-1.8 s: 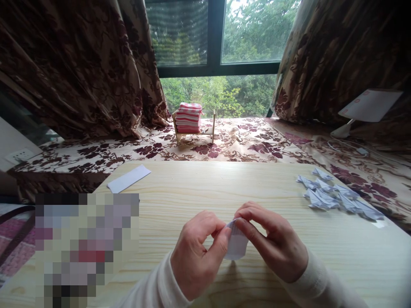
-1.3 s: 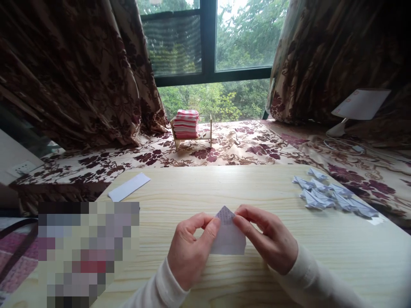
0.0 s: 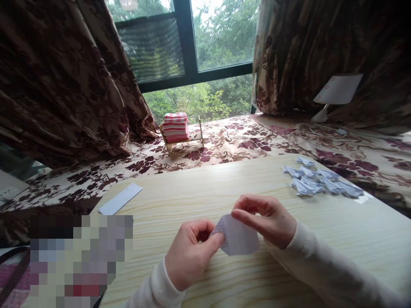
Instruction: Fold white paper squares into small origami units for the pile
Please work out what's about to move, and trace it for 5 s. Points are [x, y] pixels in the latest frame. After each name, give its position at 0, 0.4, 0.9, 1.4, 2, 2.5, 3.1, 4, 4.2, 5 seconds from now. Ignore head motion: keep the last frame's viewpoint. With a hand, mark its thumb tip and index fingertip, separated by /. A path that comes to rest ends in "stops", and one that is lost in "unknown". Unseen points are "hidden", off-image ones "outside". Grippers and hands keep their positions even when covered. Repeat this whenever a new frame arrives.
folded white lined paper: [237, 235] [215, 201] [232, 238] [230, 246] [222, 248] [222, 249] [220, 249] [221, 251] [221, 253] [225, 254]
left hand: [230, 236]/[225, 244] [215, 218]/[214, 220] [223, 237]/[224, 239] [213, 247]/[221, 246] [213, 248]/[221, 244] [213, 248]/[221, 244] [213, 246]/[221, 245] [216, 249]/[224, 241] [215, 251]/[224, 244] [217, 252]/[225, 248]
right hand: [233, 209]/[239, 215] [219, 218]/[219, 226] [229, 221]/[227, 215] [233, 231]/[227, 229] [230, 240]/[226, 247] [226, 250]/[226, 255] [224, 249]/[226, 258] [226, 251]/[225, 260] [227, 254]/[225, 260] [245, 277]/[227, 263]

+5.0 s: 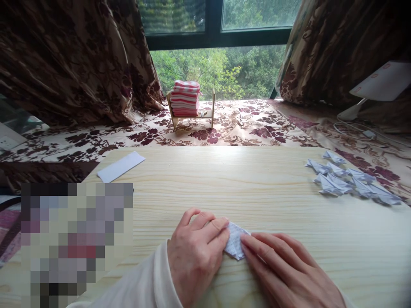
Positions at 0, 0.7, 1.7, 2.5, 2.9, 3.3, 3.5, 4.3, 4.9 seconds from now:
folded white lined paper: [235, 240] [238, 242] [244, 242] [248, 246] [248, 246] [246, 248] [244, 249] [248, 246] [243, 249]
left hand: [227, 237]/[235, 234] [228, 238]/[234, 233] [228, 238]/[234, 235] [239, 243]/[239, 245] [238, 241]/[239, 242] [238, 240]/[239, 239] [238, 238]/[239, 240] [237, 241]/[241, 233] [237, 239]/[237, 245]
right hand: [257, 267]/[235, 249] [261, 255]/[245, 236] [288, 251]/[261, 230] [251, 225]/[249, 220] [254, 224]/[248, 220] [248, 225]/[248, 235] [248, 228]/[243, 239] [255, 226]/[260, 239] [249, 238]/[246, 247]

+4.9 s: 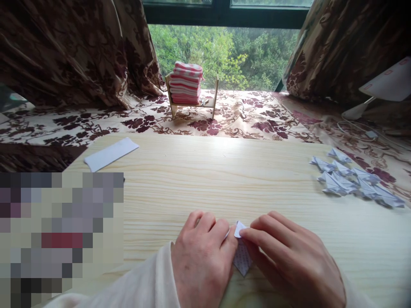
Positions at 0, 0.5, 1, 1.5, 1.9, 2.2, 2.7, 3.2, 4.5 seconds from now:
folded white lined paper: [241, 249] [239, 246] [233, 240] [231, 237] [231, 236] [230, 237] [231, 235] stops
left hand: [236, 238]/[234, 243] [229, 241]/[232, 248] [227, 242]/[225, 244] [227, 243]/[225, 245] [227, 242]/[225, 243] [223, 248]/[227, 244] [219, 252]/[230, 251] [224, 255]/[232, 248] [225, 258]/[233, 245]
right hand: [249, 238]/[246, 248] [244, 243]/[237, 246] [239, 245]/[232, 246] [238, 246]/[231, 247] [237, 248]/[230, 245] [239, 249]/[227, 242] [238, 252]/[226, 241] [241, 248]/[227, 239] [237, 245]/[229, 241]

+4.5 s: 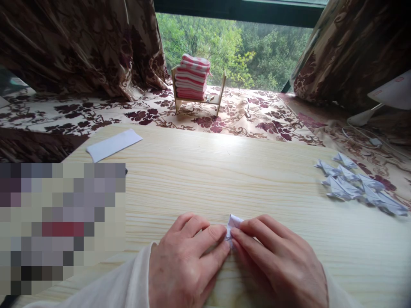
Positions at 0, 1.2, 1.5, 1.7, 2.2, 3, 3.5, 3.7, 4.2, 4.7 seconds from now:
folded white lined paper: [232, 229] [234, 229] [235, 229] [243, 237] [242, 237] [241, 236] [238, 239] [239, 238] [238, 234] [240, 233]
left hand: [228, 255]/[235, 243] [225, 253]/[233, 245] [227, 247]/[234, 240] [225, 248]/[235, 242] [224, 243]/[235, 241] [235, 257]/[238, 234] [236, 257]/[238, 234] [236, 258]/[235, 235] [234, 257]/[238, 234] [235, 265]/[243, 239]
right hand: [240, 242]/[231, 238] [241, 249]/[226, 241] [243, 251]/[225, 241] [261, 235]/[242, 223] [263, 232]/[242, 228] [256, 238]/[235, 216] [250, 232]/[230, 220] [237, 221]/[225, 210] [253, 246]/[235, 224] [261, 231]/[244, 214]

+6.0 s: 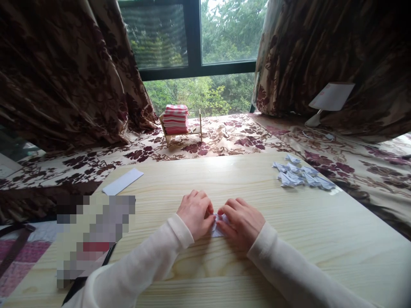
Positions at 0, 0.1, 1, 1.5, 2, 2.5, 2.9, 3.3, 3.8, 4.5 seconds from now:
folded white lined paper: [218, 226] [218, 227] [213, 221] [214, 224] [214, 228] [214, 221] [213, 228] [216, 226] [214, 208] [215, 217]
left hand: [212, 215]/[212, 215] [211, 217]/[212, 218] [202, 210]/[200, 220] [203, 214]/[202, 225] [211, 223]/[199, 235] [216, 223]/[206, 236] [218, 225]/[207, 238] [212, 212]/[207, 228] [212, 210]/[210, 224] [207, 211]/[201, 228]
right hand: [220, 220]/[220, 217] [218, 220]/[218, 213] [211, 206]/[215, 217] [208, 212]/[213, 221] [209, 211]/[216, 223] [209, 204]/[217, 215] [208, 211]/[214, 223] [211, 207]/[215, 219] [217, 194]/[218, 204] [214, 200]/[228, 218]

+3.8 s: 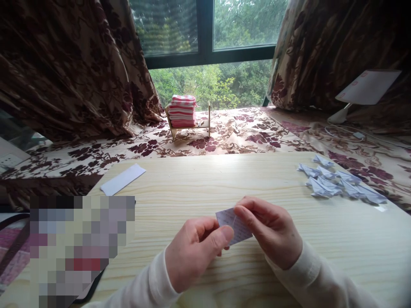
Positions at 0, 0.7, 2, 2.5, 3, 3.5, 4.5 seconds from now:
folded white lined paper: [234, 226] [235, 240] [227, 222] [227, 220] [219, 219] [210, 210] [220, 222]
left hand: [232, 231]/[228, 248] [224, 229]/[215, 252] [212, 219]/[214, 221] [216, 226]/[227, 209] [212, 208]/[218, 214] [206, 202]/[210, 216] [207, 222]/[223, 207]
right hand: [238, 207]/[238, 220] [233, 216]/[252, 241] [235, 205]/[232, 217] [233, 208]/[223, 216] [225, 228]/[214, 213] [238, 218]/[230, 200] [241, 223]/[230, 228]

